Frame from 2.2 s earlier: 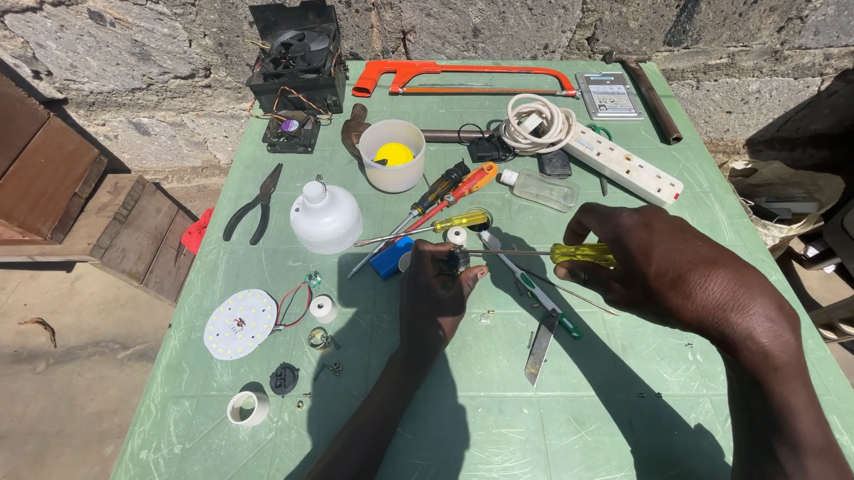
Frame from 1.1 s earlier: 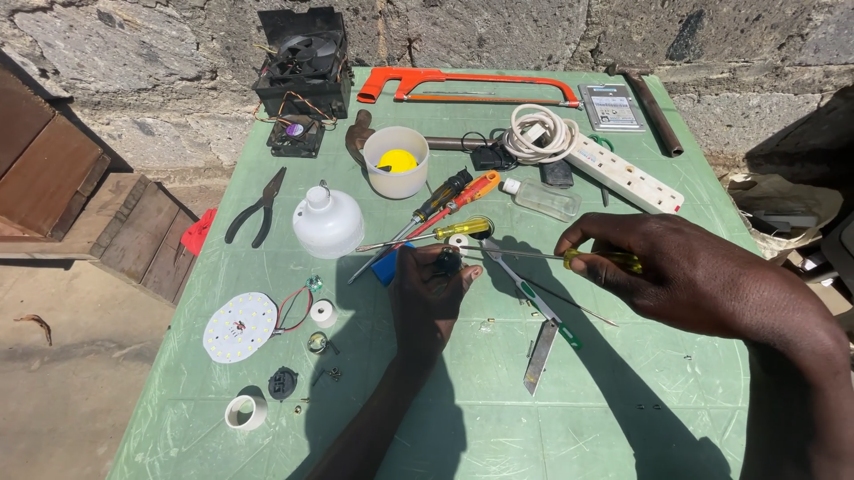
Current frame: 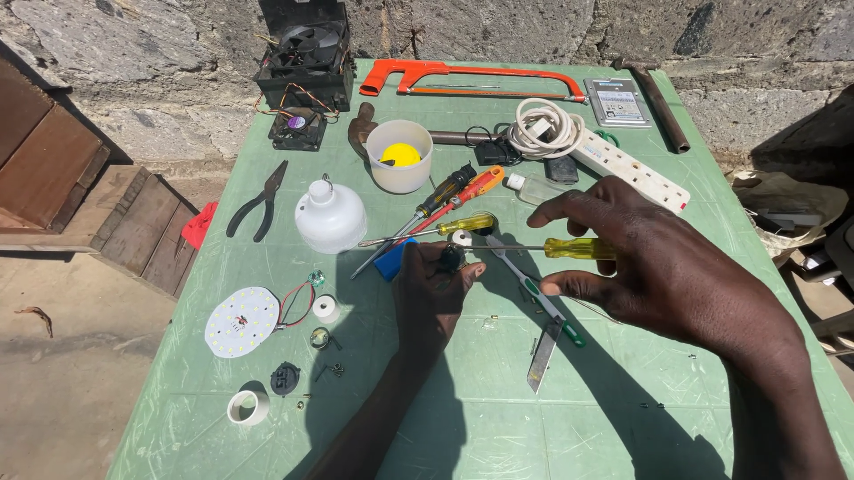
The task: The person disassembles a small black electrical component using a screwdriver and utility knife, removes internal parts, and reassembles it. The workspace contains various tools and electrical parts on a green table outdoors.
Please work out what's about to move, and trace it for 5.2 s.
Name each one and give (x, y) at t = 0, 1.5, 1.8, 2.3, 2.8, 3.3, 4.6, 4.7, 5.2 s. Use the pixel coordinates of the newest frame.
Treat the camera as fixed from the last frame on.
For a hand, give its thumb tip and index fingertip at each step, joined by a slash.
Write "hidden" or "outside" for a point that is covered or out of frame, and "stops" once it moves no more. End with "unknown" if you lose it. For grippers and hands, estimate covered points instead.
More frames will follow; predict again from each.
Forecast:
yellow-handled flat screwdriver: (544, 248) (559, 255) (560, 260) (596, 246) (599, 290) (546, 246) stops
small black lamp socket insert: (451, 257) (450, 258) (452, 259) (450, 257) (483, 263) (498, 278) (505, 283) stops
left hand: (484, 269)/(446, 256) (478, 263)/(447, 248) (480, 264)/(449, 247) (482, 265)/(443, 250) (503, 271)/(475, 243) (488, 256)/(499, 270) (487, 252)/(506, 281) (493, 252)/(508, 284) (494, 256)/(509, 288)
right hand: (550, 292)/(539, 231) (545, 274)/(552, 261) (571, 288)/(579, 268) (611, 261)/(611, 254) (592, 291)/(592, 279) (550, 346)/(544, 334) (528, 295)/(518, 277) (529, 293)/(518, 281) (516, 303)/(506, 290)

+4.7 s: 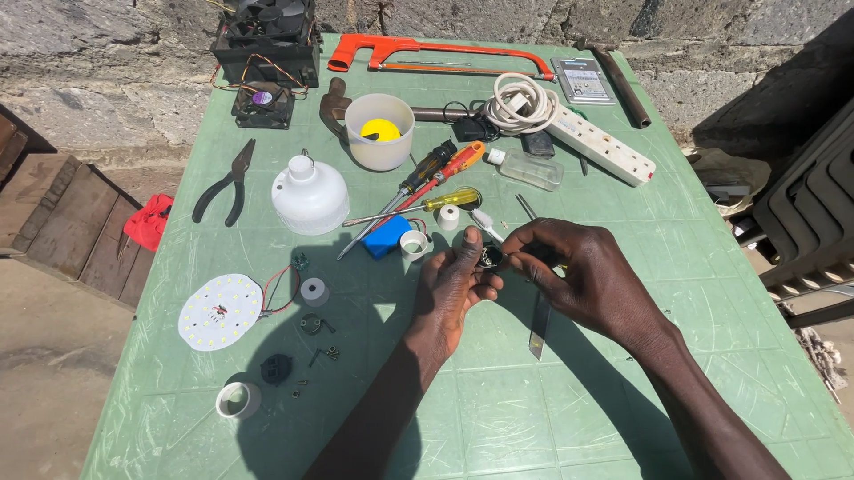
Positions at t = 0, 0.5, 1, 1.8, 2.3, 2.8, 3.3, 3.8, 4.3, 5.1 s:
small black lamp socket insert: (488, 256) (488, 260) (492, 263) (492, 264) (494, 266) (491, 271) (494, 273) (498, 277) (499, 285) (502, 285)
left hand: (475, 225)/(489, 257) (476, 229)/(490, 260) (479, 231)/(486, 263) (479, 234)/(492, 265) (479, 235)/(497, 270) (486, 239)/(498, 273) (490, 241)/(502, 278) (498, 247)/(498, 279) (505, 256)/(494, 283) (507, 251)/(497, 284)
right hand: (515, 260)/(504, 249) (503, 271)/(492, 260) (498, 278)/(492, 258) (531, 259)/(518, 245) (521, 263)/(513, 250) (503, 274)/(497, 265) (504, 279)/(499, 263) (504, 281)/(502, 258) (497, 287)/(500, 261) (503, 290)/(501, 274)

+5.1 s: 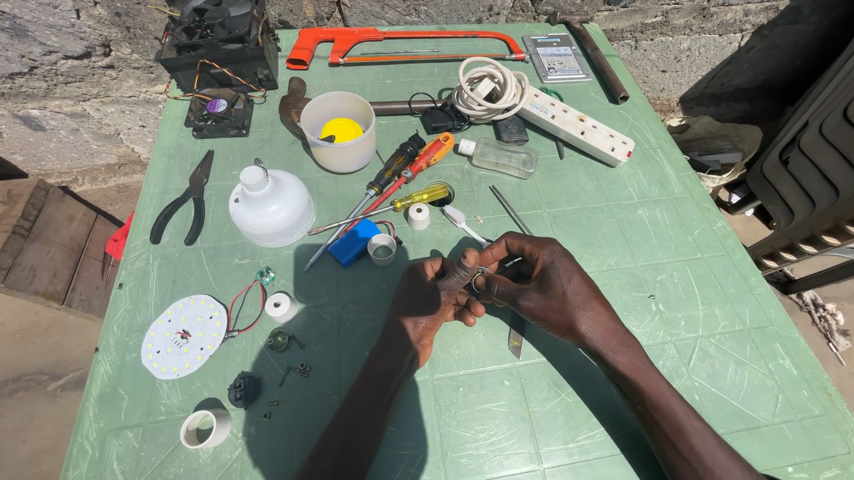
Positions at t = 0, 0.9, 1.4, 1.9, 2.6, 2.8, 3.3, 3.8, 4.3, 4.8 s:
small black lamp socket insert: (478, 280) (475, 281) (476, 279) (451, 254) (435, 251) (435, 253) (444, 256) stops
left hand: (479, 245)/(473, 279) (468, 257)/(473, 278) (464, 258)/(471, 278) (433, 237)/(451, 246) (416, 233)/(432, 231) (416, 235)/(435, 231) (423, 241)/(438, 240) (430, 243)/(443, 244) stops
right hand: (479, 286)/(477, 269) (476, 283)/(476, 268) (485, 278)/(477, 269) (514, 239)/(504, 235) (461, 291)/(454, 283) (459, 294)/(462, 285) (492, 247)/(483, 234) (482, 265)/(478, 249) (487, 261)/(476, 250) (490, 262)/(482, 247)

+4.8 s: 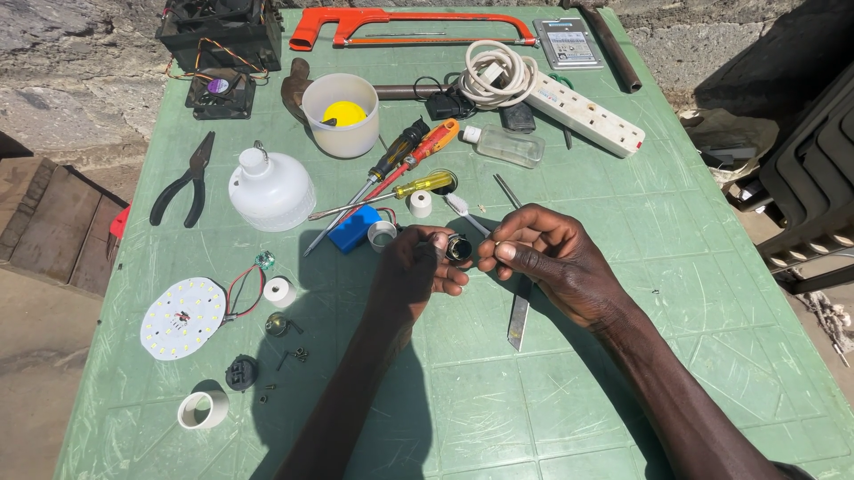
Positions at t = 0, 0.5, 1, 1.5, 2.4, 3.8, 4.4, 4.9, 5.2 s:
yellow-handled flat screwdriver: (510, 193) (510, 193) (510, 193) (510, 193) (510, 193) (549, 206) (528, 217) (526, 222) (524, 224)
small black lamp socket insert: (459, 248) (459, 249) (461, 250) (459, 251) (454, 244) (434, 237) (429, 237) (429, 242) (418, 241)
left hand: (440, 233)/(448, 236) (440, 233)/(451, 234) (443, 236)/(449, 231) (444, 238)/(458, 228) (445, 238)/(452, 222) (422, 238)/(422, 229) (420, 238)/(415, 229) (418, 247)/(421, 242) (409, 245)/(415, 237)
right hand: (501, 252)/(493, 237) (502, 246)/(499, 233) (492, 248)/(490, 232) (491, 247)/(480, 235) (490, 272)/(484, 257) (584, 185)/(601, 206) (563, 198)/(578, 209) (563, 236)/(568, 217) (565, 209)/(570, 216)

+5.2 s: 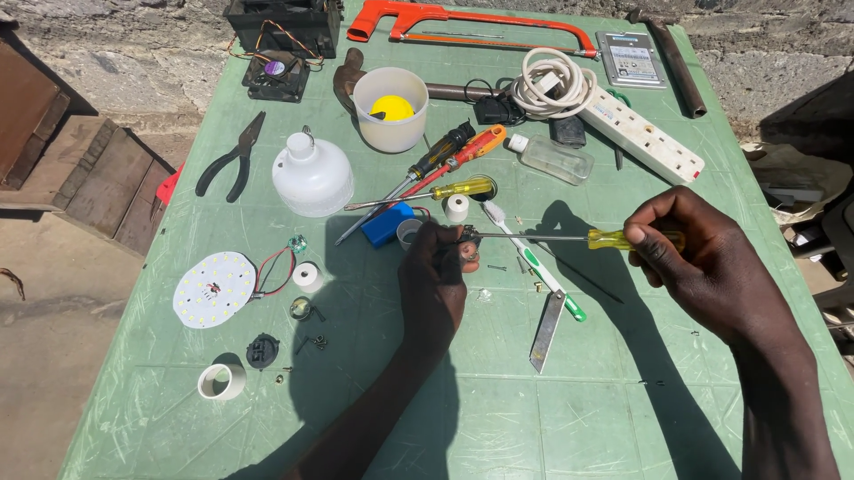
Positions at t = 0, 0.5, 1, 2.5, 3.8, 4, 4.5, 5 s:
yellow-handled flat screwdriver: (588, 239) (593, 250) (583, 265) (572, 265) (573, 257) (580, 255) (599, 242) (589, 252)
small black lamp socket insert: (467, 241) (471, 239) (473, 237) (470, 230) (476, 232) (480, 235) (492, 242) (504, 249)
left hand: (458, 244)/(464, 237) (470, 240)/(469, 234) (470, 246)/(469, 237) (467, 240)/(464, 227) (475, 246)/(472, 226) (480, 249)/(475, 231) (462, 278)/(494, 258) (506, 263)/(505, 229)
right hand: (629, 228)/(633, 237) (607, 274)/(615, 247) (581, 284)/(575, 246) (574, 282)/(578, 276) (582, 265)/(561, 250) (589, 266)/(579, 258) (598, 262)/(594, 252) (540, 266)/(533, 253)

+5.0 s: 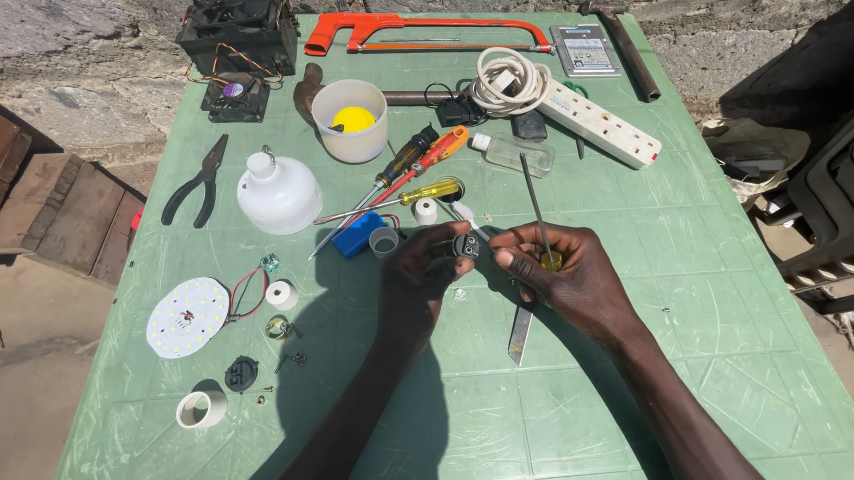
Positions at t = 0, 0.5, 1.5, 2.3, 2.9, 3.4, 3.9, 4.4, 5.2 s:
yellow-handled flat screwdriver: (544, 240) (516, 266) (541, 241) (502, 258) (527, 222) (553, 233) (510, 199) stops
small black lamp socket insert: (466, 245) (473, 253) (476, 257) (456, 247) (441, 239) (449, 246) stops
utility knife blade: (520, 332) (520, 332) (520, 332) (520, 332) (520, 332) (520, 332) (492, 236) (480, 244) (485, 246)
left hand: (469, 259)/(464, 226) (477, 265)/(475, 239) (483, 266)/(473, 239) (434, 281)/(470, 267) (438, 250)/(441, 220) (446, 252)/(450, 224) (439, 242)/(456, 220) (441, 241)/(457, 222) (446, 247)/(459, 227)
right hand: (499, 259)/(492, 246) (492, 270)/(489, 252) (493, 273)/(490, 257) (494, 288)/(494, 281) (524, 232)/(521, 220) (551, 253)/(526, 238) (509, 260)/(516, 253) (492, 249)/(487, 245) (488, 250)/(482, 252)

